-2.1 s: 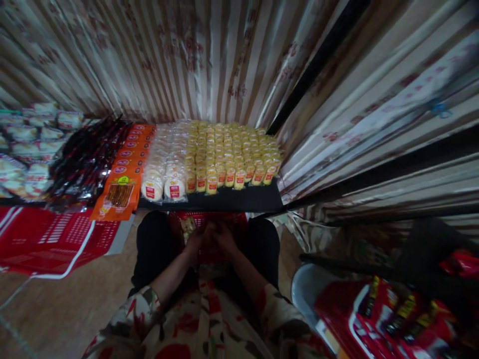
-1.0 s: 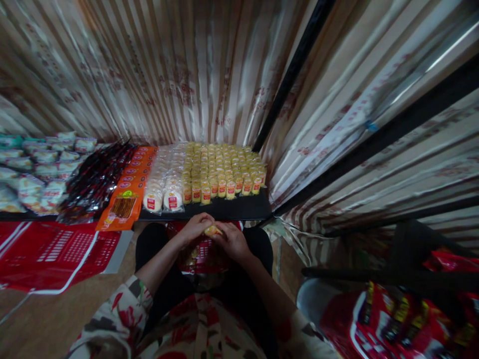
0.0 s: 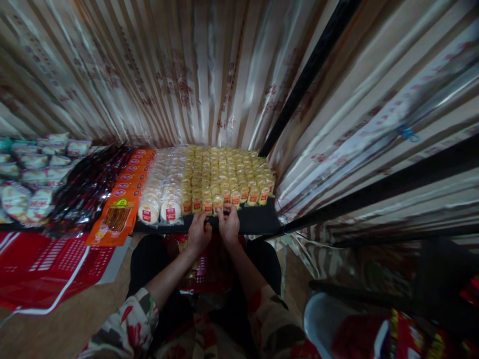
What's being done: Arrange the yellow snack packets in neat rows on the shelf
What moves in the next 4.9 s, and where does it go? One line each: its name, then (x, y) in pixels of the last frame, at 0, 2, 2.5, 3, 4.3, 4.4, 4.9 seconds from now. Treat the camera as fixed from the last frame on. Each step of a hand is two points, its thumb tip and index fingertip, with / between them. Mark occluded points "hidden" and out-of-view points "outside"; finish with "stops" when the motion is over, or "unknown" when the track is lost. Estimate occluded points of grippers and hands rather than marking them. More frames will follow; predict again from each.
right hand: (220, 208)/(223, 206) (211, 272)/(209, 272) (206, 270)/(202, 267) unknown

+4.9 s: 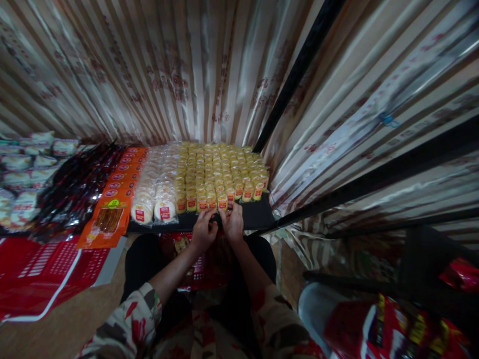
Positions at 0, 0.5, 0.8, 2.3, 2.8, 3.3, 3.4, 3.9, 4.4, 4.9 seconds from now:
yellow snack packet: hidden hidden hidden hidden hidden hidden hidden (206, 252) (211, 261) (211, 251)
right hand: (223, 209)/(228, 203) (226, 211)/(224, 206) (227, 212)/(226, 202) (201, 263)/(204, 261) unknown

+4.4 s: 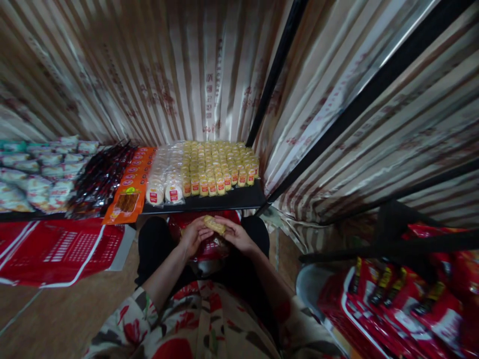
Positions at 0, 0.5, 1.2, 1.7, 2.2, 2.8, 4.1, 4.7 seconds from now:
yellow snack packet: (214, 225) (214, 216) (223, 209) (235, 189) (237, 179) stops
left hand: (206, 223)/(207, 218) (208, 219)/(207, 215) (222, 209)/(222, 203) (239, 188)/(238, 185) (239, 188)/(238, 177) (237, 193)/(240, 186) stops
right hand: (220, 235)/(216, 222) (220, 219)/(217, 217) (225, 218)/(226, 205) (239, 197)/(241, 187) (240, 187)/(243, 178) (240, 190)/(238, 183) (251, 185)/(253, 175) (249, 179)/(252, 172)

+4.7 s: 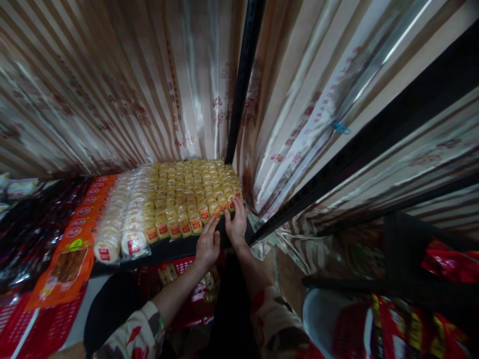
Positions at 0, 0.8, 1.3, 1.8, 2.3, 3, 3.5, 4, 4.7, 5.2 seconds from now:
yellow snack packet: hidden hidden hidden hidden hidden hidden (206, 268) (222, 213) (237, 197) (238, 199)
left hand: (217, 232)/(219, 221) (201, 286)/(210, 281) unknown
right hand: (229, 210)/(232, 199) (204, 255)/(200, 248) (182, 282)/(178, 287) unknown

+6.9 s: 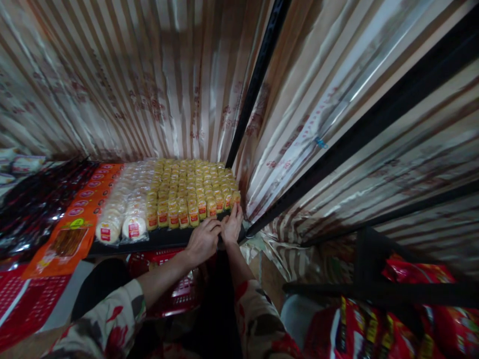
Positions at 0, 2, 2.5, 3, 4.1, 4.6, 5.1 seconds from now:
yellow snack packet: hidden hidden hidden hidden (195, 257) (207, 250) (222, 247)
left hand: (215, 235)/(225, 232) (162, 272)/(160, 274) (157, 275)/(154, 272) (153, 280)/(154, 276) (186, 255)/(186, 258) (197, 253)/(197, 254) (216, 259)/(215, 247)
right hand: (230, 218)/(234, 203) (156, 290)/(154, 288) unknown

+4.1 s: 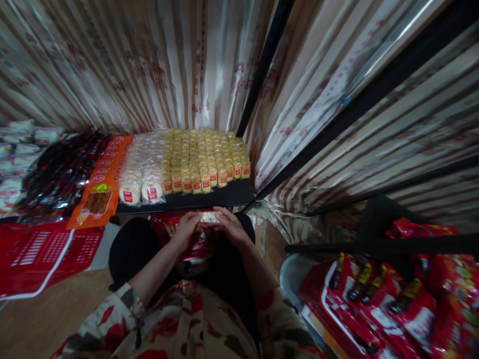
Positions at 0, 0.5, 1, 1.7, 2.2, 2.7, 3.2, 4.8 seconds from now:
yellow snack packet: (210, 217) (220, 212) (234, 209) (232, 204) (235, 189) (244, 175) (248, 172) (248, 176)
left hand: (202, 213)/(202, 216) (212, 212)/(212, 213) (230, 217)/(228, 207) (232, 209)/(230, 209) (239, 191)/(237, 177) (245, 173)/(246, 167) (248, 172)/(249, 169) unknown
right hand: (216, 215)/(214, 209) (227, 212)/(225, 205) (242, 205)/(238, 207) (236, 206)/(235, 208) (240, 194)/(239, 186) (245, 195)/(250, 182) (242, 189)/(252, 175) (208, 222)/(205, 219)

